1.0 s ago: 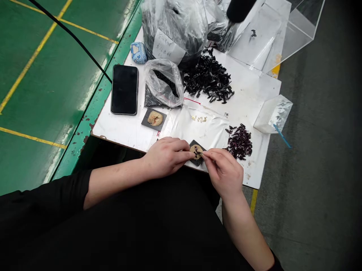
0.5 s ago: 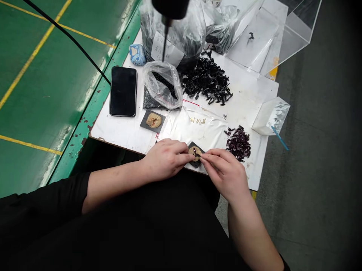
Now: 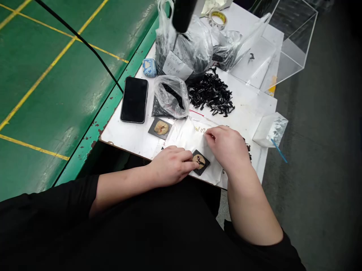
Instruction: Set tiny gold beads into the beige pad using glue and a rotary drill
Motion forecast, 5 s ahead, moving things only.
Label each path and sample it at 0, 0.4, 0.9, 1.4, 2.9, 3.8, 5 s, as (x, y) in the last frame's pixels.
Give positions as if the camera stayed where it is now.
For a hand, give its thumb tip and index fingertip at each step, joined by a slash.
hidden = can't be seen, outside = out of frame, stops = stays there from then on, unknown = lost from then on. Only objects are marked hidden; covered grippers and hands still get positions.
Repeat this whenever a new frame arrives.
black electric rotary driver: (184, 14) (184, 14) (184, 14) (184, 14) hidden (275, 173) (278, 178)
left hand: (193, 168)/(196, 165) (192, 168)/(198, 166) (193, 168)/(197, 166) (193, 168)/(198, 166) (192, 163)/(195, 162) (193, 168)/(195, 170) (197, 175)/(200, 166)
right hand: (208, 134)/(206, 135) (209, 133)/(207, 135) (212, 145)/(210, 145) (206, 166)/(203, 164) unknown

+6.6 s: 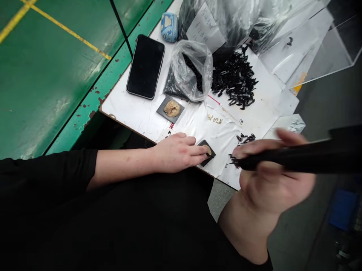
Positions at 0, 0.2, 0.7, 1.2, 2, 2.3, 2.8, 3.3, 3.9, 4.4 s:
black electric rotary driver: (303, 158) outside stops
small black plastic part: (208, 154) (209, 154) (225, 149) hidden hidden hidden hidden hidden hidden hidden
left hand: (198, 157)/(205, 157) (198, 160)/(206, 156) (200, 130)/(206, 124) (191, 69)/(189, 77) (200, 71)/(190, 74) (199, 64)/(193, 69) (212, 104)/(193, 107) (202, 159)/(200, 157) stops
right hand: (208, 160)/(214, 150) (213, 156)/(214, 156) (229, 149)/(223, 152) (344, 102)/(337, 87) (244, 137)/(239, 139) (231, 147)/(224, 145) (213, 150)/(209, 152) (215, 158)/(207, 154) (260, 172)/(256, 167) (249, 163)/(247, 159)

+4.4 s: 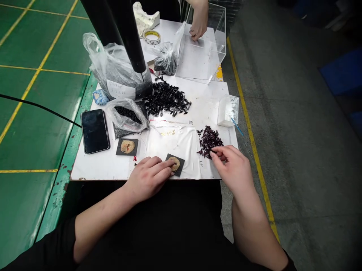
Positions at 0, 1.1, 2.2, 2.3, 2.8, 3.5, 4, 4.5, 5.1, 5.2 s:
thin blue glue brush: (238, 126) (248, 125) (207, 160) (205, 160) (203, 161) (240, 144) (244, 120) (237, 129) stops
right hand: (213, 154)/(211, 151) (250, 127)/(252, 124) (215, 158)/(221, 155) (213, 159)/(217, 155) (209, 161)/(213, 156) (246, 145)/(253, 144) (249, 123)/(251, 119) (192, 131)/(190, 125) (176, 118)/(173, 118) (176, 119)/(174, 117)

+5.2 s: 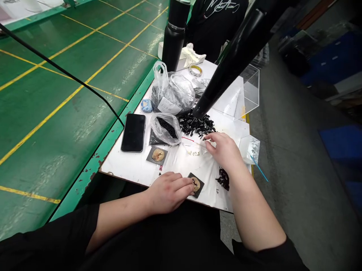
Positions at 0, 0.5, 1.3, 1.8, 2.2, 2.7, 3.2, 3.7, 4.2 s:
small black plastic part: (204, 139) (215, 160) (196, 184) stops
right hand: (206, 143)/(204, 140) (218, 163)/(220, 166) (204, 186)/(201, 185) (204, 189)/(199, 188) (205, 185)/(201, 183) (199, 156)/(195, 156) (197, 155)/(196, 157) (203, 174)/(201, 173) (201, 189)/(198, 187)

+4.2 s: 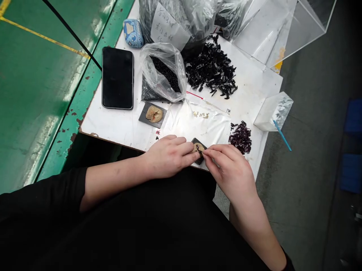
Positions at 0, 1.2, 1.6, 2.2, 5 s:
black electric rotary driver: outside outside outside (304, 167) (300, 162)
left hand: (193, 158)/(197, 153) (197, 158)/(194, 155) (195, 152)/(190, 149) (197, 156)/(198, 154) (193, 159)/(200, 155)

